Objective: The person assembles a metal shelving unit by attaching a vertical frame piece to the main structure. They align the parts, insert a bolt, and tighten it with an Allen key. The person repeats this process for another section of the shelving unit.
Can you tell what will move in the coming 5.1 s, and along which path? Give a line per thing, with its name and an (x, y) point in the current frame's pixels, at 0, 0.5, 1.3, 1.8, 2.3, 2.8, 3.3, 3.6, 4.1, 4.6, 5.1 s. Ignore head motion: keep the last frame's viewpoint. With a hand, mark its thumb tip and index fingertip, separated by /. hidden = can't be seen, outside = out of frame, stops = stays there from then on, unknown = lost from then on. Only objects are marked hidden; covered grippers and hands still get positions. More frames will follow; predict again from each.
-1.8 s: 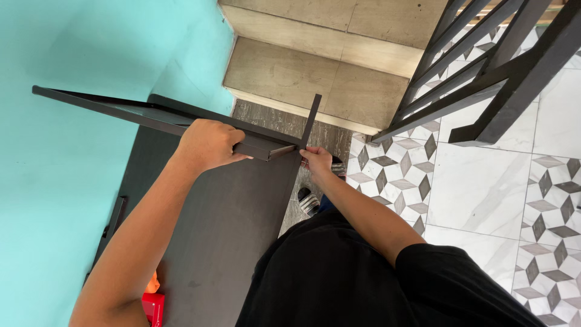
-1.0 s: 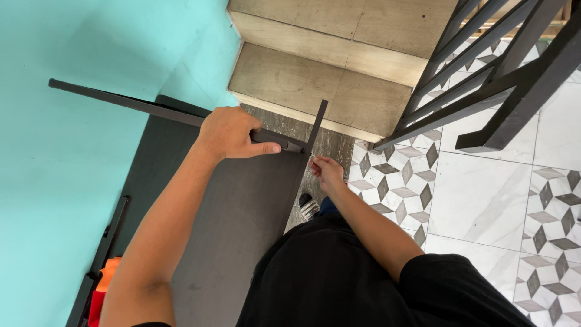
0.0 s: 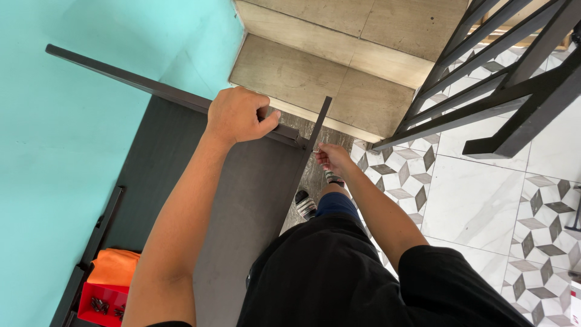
black mesh shelf panel: (186, 101) (192, 107) (191, 108) (187, 110) (183, 113) (191, 107) (193, 102) stops
left hand: (274, 115)/(257, 121) (291, 149)/(255, 127) (288, 153)/(256, 132) (289, 159)/(257, 134) (290, 158)/(258, 134) (290, 160)/(259, 137) (287, 160)/(257, 135) stops
right hand: (321, 144)/(319, 152) (321, 141)/(321, 151) (321, 149)/(323, 143) (322, 151)/(319, 157) (317, 168)/(318, 161) (321, 151)/(320, 151) (321, 148)/(321, 146) (313, 158)/(313, 161) (317, 148)/(318, 152) (319, 146)/(318, 152) (319, 147)/(324, 141)

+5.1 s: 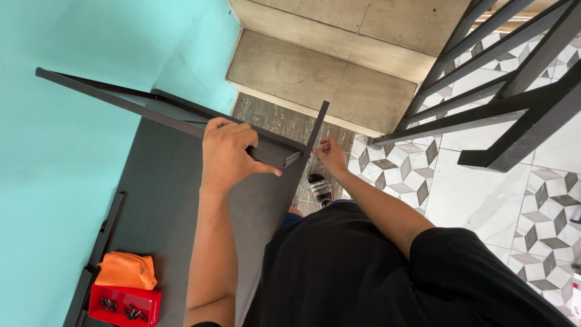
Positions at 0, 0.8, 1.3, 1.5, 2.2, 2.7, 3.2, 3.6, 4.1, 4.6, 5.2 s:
silver Allen key: (316, 150) (310, 160) (309, 165) (314, 155) (312, 161) (310, 162) (310, 163) (315, 157) (308, 170) (310, 162) (308, 172)
right hand: (315, 151)/(321, 145) (312, 162)/(310, 162) (309, 174)/(313, 167) (312, 157)/(316, 156) (313, 160)/(314, 162) (315, 158)/(312, 163) (309, 165)/(309, 160) (314, 155)/(318, 148) (312, 167)/(307, 171) (316, 151)/(314, 160) (311, 170)/(307, 174)

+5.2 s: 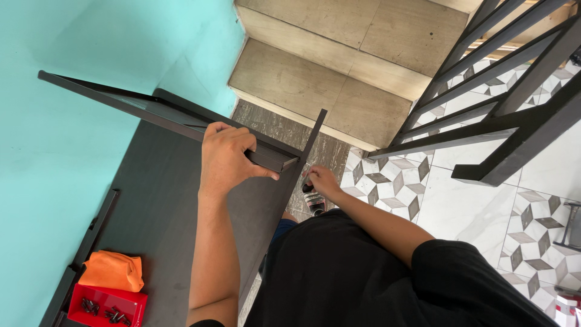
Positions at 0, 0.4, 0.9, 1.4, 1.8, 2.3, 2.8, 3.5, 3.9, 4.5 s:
black mesh shelf panel: (185, 121) (185, 129) (190, 132) (188, 133) (188, 134) (185, 134) (184, 134) (180, 133) (185, 131) (196, 155)
silver Allen key: (307, 176) (312, 163) (316, 165) (311, 169) (311, 170) (311, 166) (310, 165) (306, 169) (311, 175) (344, 202)
left hand: (275, 180)/(245, 157) (272, 180)/(243, 159) (276, 184)/(246, 165) (277, 185)/(247, 164) (276, 187)/(245, 167) (275, 184)/(245, 165) (275, 184)/(244, 165) (277, 185)/(246, 163) (278, 185)/(247, 166) (232, 206)/(232, 189)
right hand: (310, 174)/(307, 178) (316, 165)/(309, 162) (313, 168)/(314, 158) (313, 164)/(314, 165) (315, 174)/(311, 170) (312, 161)/(313, 158) (311, 168)/(311, 167) (308, 165)/(305, 171) (313, 168)/(311, 172) (344, 196)/(340, 198)

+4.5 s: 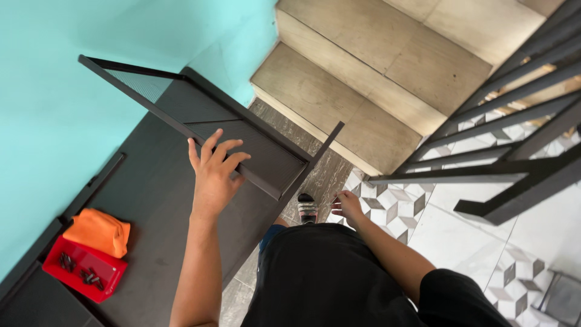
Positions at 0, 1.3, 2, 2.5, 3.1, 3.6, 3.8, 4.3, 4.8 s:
black mesh shelf panel: (211, 123) (217, 175) stops
silver Allen key: (337, 200) (338, 227) (251, 304) outside (206, 320) (199, 317) (201, 314) outside outside
left hand: (241, 177)/(246, 160) (265, 256)/(251, 240) outside outside outside outside outside outside outside
right hand: (338, 194)/(334, 196) (338, 216)/(337, 221) (246, 294)/(249, 299) (210, 326)/(214, 326) (200, 317)/(204, 315) (195, 318)/(200, 315) (198, 314)/(202, 311) outside outside

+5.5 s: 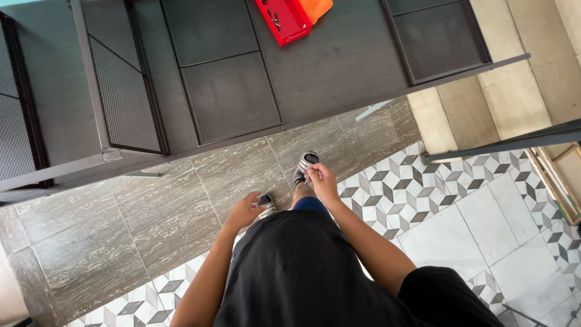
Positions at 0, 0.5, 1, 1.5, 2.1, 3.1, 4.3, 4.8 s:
silver Allen key: (308, 174) (310, 179) (308, 178) (310, 181) (309, 179) (320, 157) (329, 71) (332, 72)
left hand: (265, 207)/(259, 191) (270, 208)/(263, 193) (270, 213)/(262, 199) (269, 212)/(262, 198) (270, 212)/(263, 197) (279, 177)/(276, 164) (302, 134)/(270, 113) (302, 134)/(270, 115)
right hand: (309, 170)/(308, 170) (312, 174)/(310, 174) (309, 172)/(307, 173) (310, 174)/(309, 175) (310, 174)/(309, 175) (320, 151)/(317, 151) (327, 77)/(328, 74) outside

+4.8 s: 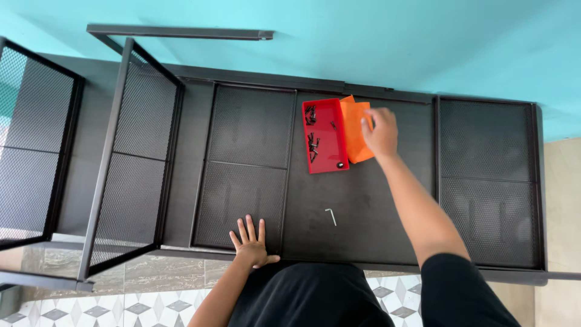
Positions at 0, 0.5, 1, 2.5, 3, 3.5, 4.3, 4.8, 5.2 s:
right hand: (364, 119)/(367, 113) (360, 109)/(369, 91) (355, 116)/(368, 99) (328, 110)/(334, 91) (367, 114)/(370, 95) (368, 115)/(369, 94) (367, 116)/(371, 95) (364, 112)/(368, 95) (332, 192)/(335, 177)

